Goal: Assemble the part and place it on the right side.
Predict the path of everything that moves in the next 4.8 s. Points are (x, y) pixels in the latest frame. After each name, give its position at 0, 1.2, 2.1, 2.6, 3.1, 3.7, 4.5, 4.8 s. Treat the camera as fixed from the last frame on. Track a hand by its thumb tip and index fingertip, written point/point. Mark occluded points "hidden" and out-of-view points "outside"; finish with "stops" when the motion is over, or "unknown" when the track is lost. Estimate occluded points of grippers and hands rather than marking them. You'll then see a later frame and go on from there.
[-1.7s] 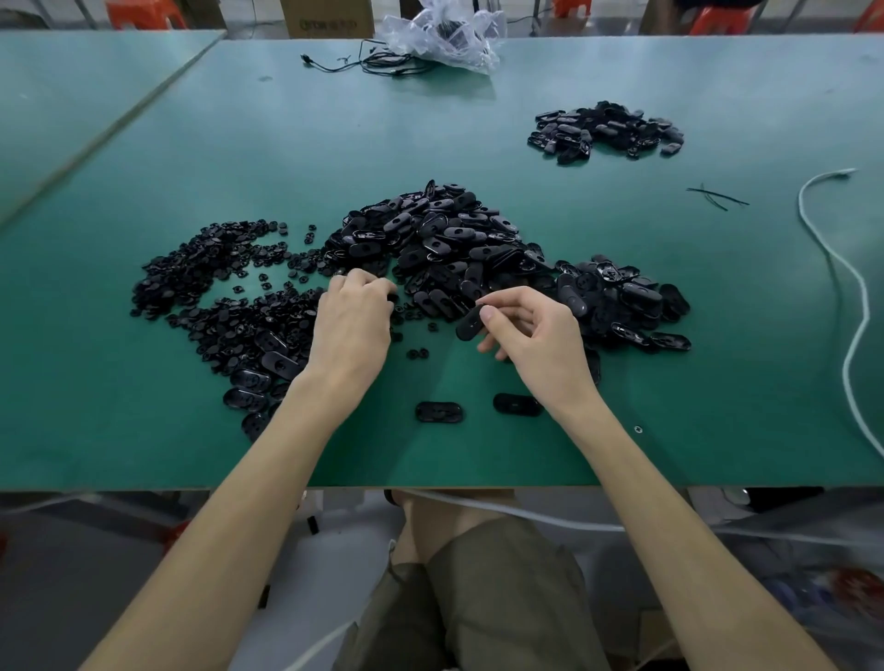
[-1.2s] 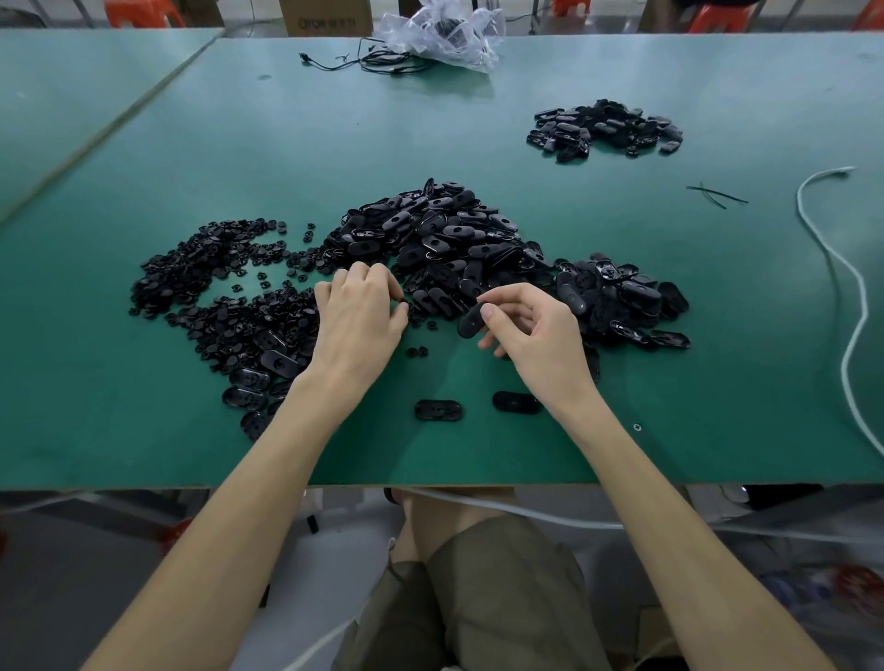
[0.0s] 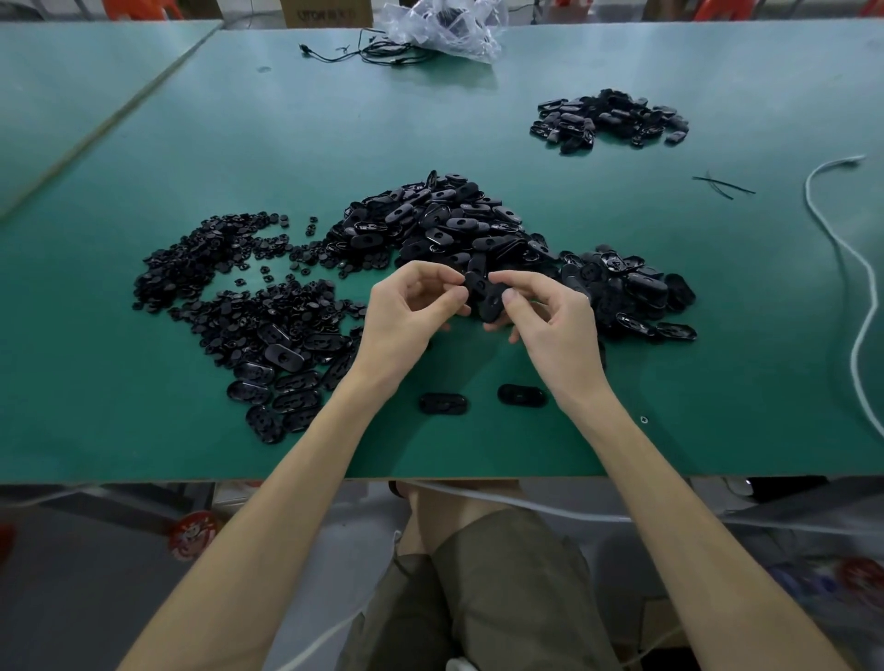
black oval plastic shell: (492, 303) (479, 304) (480, 302) (474, 300) (466, 296) (476, 312) (485, 315) (487, 316)
left hand: (463, 295)/(457, 285) (469, 309)/(469, 297) (470, 310)/(469, 295) (467, 305)/(458, 289) (466, 294)/(463, 277) (476, 314)/(475, 295) (481, 315)/(476, 299) (482, 315)/(470, 291)
right hand: (510, 294)/(492, 276) (486, 313)/(483, 298) (488, 311)/(482, 298) (486, 314)/(482, 299) (481, 314)/(479, 300) (488, 301)/(488, 292) stops

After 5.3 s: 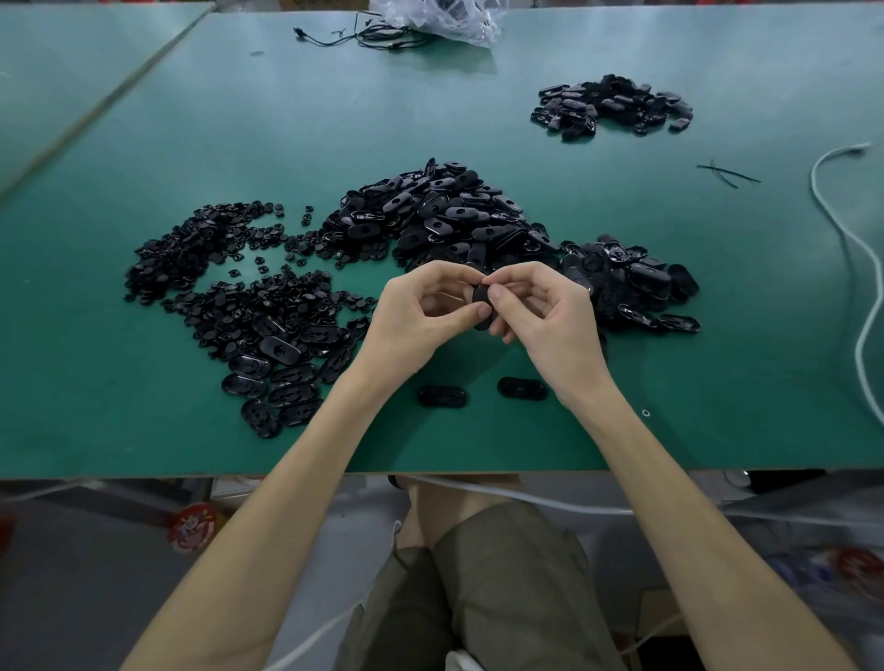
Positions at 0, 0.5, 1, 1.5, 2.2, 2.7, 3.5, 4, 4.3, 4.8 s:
left hand: (484, 313)/(478, 286) (477, 303)/(482, 291) (469, 305)/(480, 293) (469, 304)/(479, 293) (470, 307)/(482, 293) (465, 304)/(479, 295) (470, 305)/(482, 285) (467, 304)/(482, 283) (465, 306)/(481, 288) (461, 308)/(483, 294)
right hand: (493, 291)/(487, 286) (503, 288)/(499, 281) (493, 289)/(496, 287) (487, 296)/(493, 289) (490, 297)/(495, 291) (482, 302)/(491, 296) (490, 297)/(497, 292) (487, 298)/(496, 294) (486, 304)/(495, 299) (483, 309)/(493, 304)

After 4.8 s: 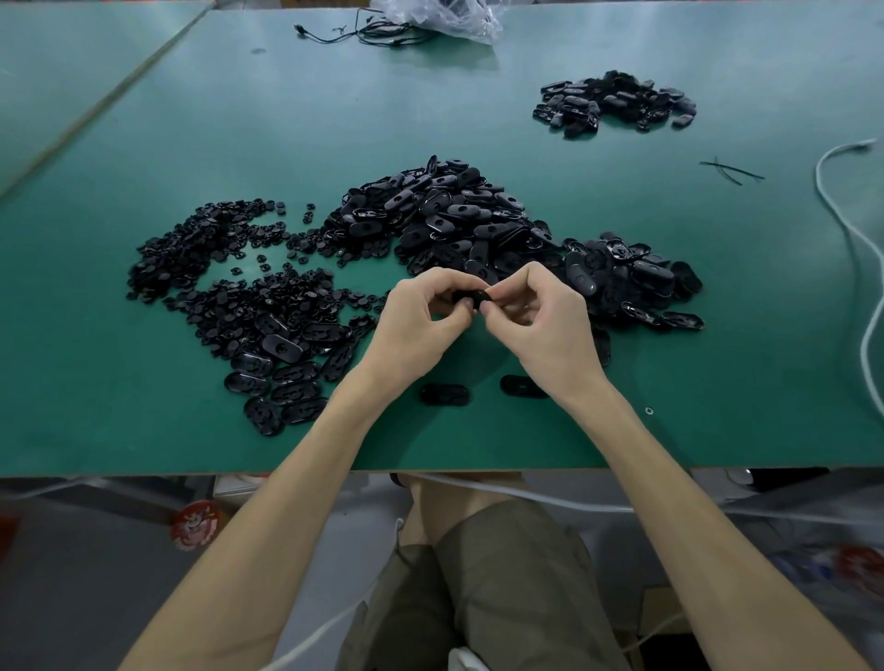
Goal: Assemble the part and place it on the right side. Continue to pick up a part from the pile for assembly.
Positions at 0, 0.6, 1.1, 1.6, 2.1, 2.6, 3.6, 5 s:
black oval plastic shell: (471, 297) (476, 292) (606, 249) hidden hidden hidden hidden hidden
left hand: (462, 306)/(484, 292) (467, 301)/(479, 284) (588, 248)/(596, 233) (490, 230)/(512, 220) (397, 300)/(399, 286) (397, 289)/(394, 293) (463, 294)/(459, 290) (477, 299)/(470, 298)
right hand: (484, 307)/(494, 302) (490, 295)/(496, 291) (479, 313)/(488, 276) (484, 327)/(482, 301) (496, 307)/(484, 286) (498, 288)/(507, 275) (511, 281)/(509, 265) (492, 303)/(478, 271)

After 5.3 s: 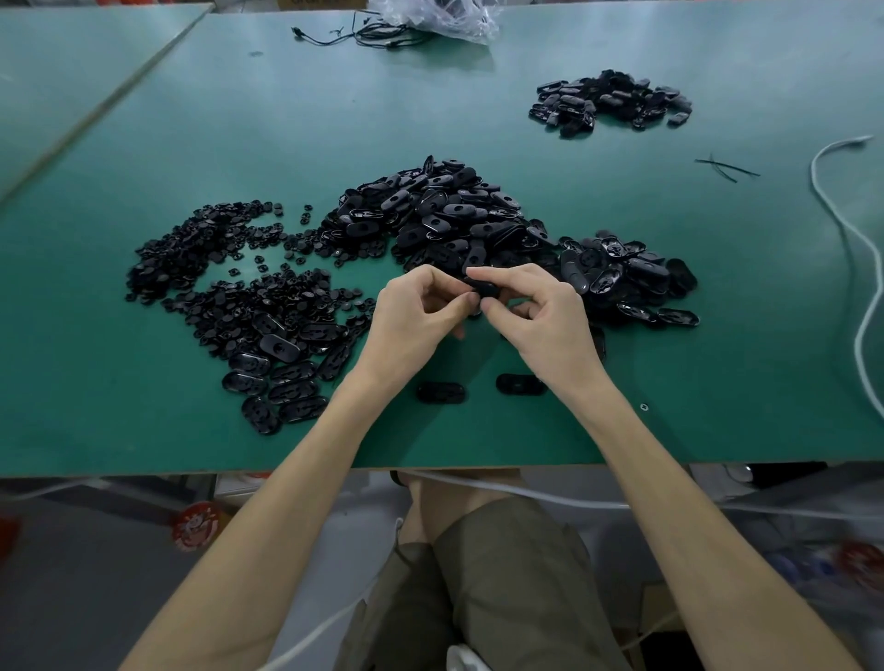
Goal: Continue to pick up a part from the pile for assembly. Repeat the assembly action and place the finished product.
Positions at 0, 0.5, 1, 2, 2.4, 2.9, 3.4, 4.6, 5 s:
black oval plastic shell: (482, 286) (480, 290) (471, 283) (472, 284) (469, 290) (469, 293) (460, 300) hidden hidden
left hand: (473, 300)/(465, 300) (473, 301)/(459, 300) (469, 295)/(461, 284) (478, 303)/(474, 272) (468, 299)/(476, 280) (462, 301)/(476, 282) (455, 305)/(474, 290) (588, 255)/(610, 233) (421, 262)/(444, 243)
right hand: (488, 301)/(473, 271) (489, 302)/(473, 275) (483, 298)/(483, 281) (482, 285)/(478, 284) (484, 288)/(484, 289) (484, 291)/(482, 295) (477, 300)/(475, 302) (497, 315)/(492, 315) (472, 312)/(469, 272)

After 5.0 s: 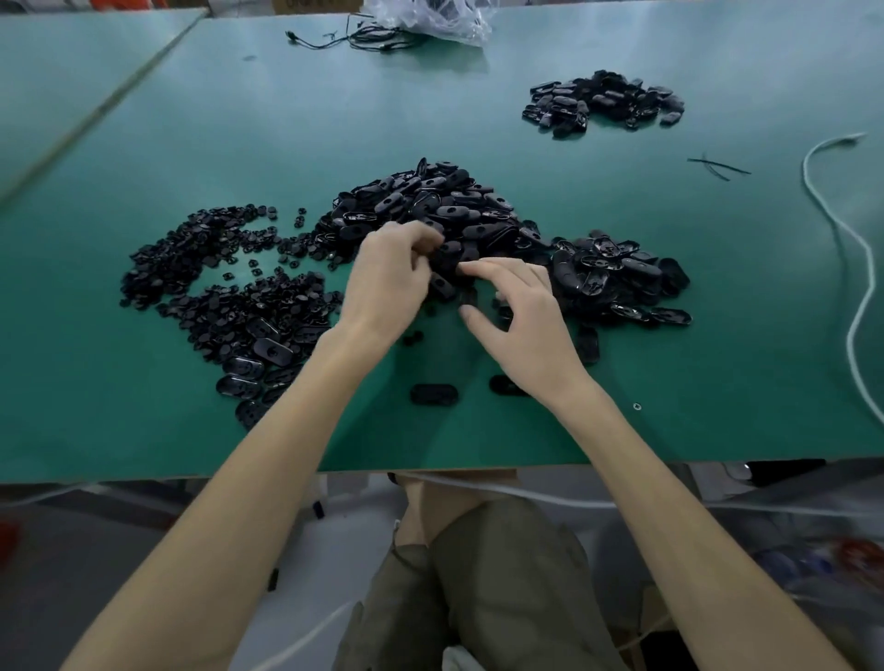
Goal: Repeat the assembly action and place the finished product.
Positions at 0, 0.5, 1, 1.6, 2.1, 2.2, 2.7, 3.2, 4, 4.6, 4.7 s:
black oval plastic shell: hidden hidden (471, 297) (493, 298) (489, 275) (486, 274) (490, 271) (482, 275) stops
left hand: (416, 261)/(439, 242) (429, 286)/(427, 268) (410, 294)/(413, 277) (416, 295)/(410, 297) (410, 273)/(412, 273) (435, 266)/(432, 264) (457, 274)/(463, 264) (460, 275)/(461, 272) (464, 281)/(463, 277) (470, 286)/(467, 273) (470, 287)/(467, 274)
right hand: (467, 310)/(464, 270) (462, 317)/(464, 280) (486, 308)/(480, 284) (485, 304)/(473, 286) (504, 287)/(498, 269) (503, 285)/(498, 267) (500, 286)/(499, 258) (494, 290)/(497, 268) (474, 299)/(483, 272) stops

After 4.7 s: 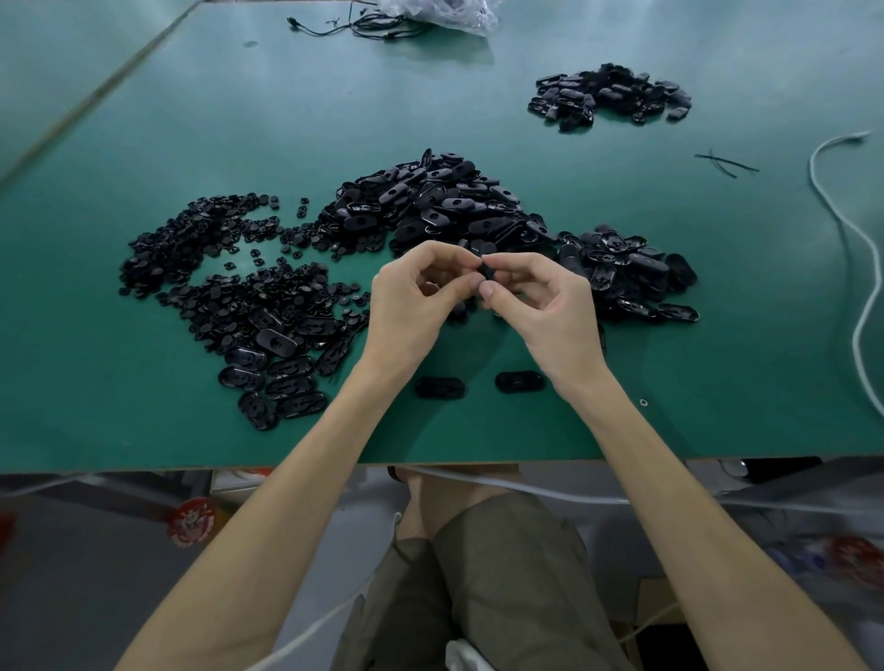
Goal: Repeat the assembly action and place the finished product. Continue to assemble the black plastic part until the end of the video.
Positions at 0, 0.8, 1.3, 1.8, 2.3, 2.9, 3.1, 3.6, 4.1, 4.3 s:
black oval plastic shell: (485, 271) (476, 277) (487, 278) (486, 286) (470, 291) (479, 284) (477, 280) (594, 246) hidden hidden
left hand: (477, 282)/(473, 269) (482, 289)/(475, 268) (475, 284)/(482, 268) (478, 292)/(484, 277) (470, 301)/(476, 287) (477, 295)/(479, 279) (475, 289)/(477, 275) (570, 245)/(585, 231) (569, 247)/(602, 227) (493, 241)/(527, 222)
right hand: (483, 290)/(487, 265) (495, 284)/(481, 266) (507, 276)/(499, 269) (499, 281)/(495, 274) (485, 292)/(485, 283) (495, 285)/(495, 277) (496, 281)/(494, 267) (483, 309)/(490, 287) (493, 313)/(502, 305) (484, 310)/(489, 280)

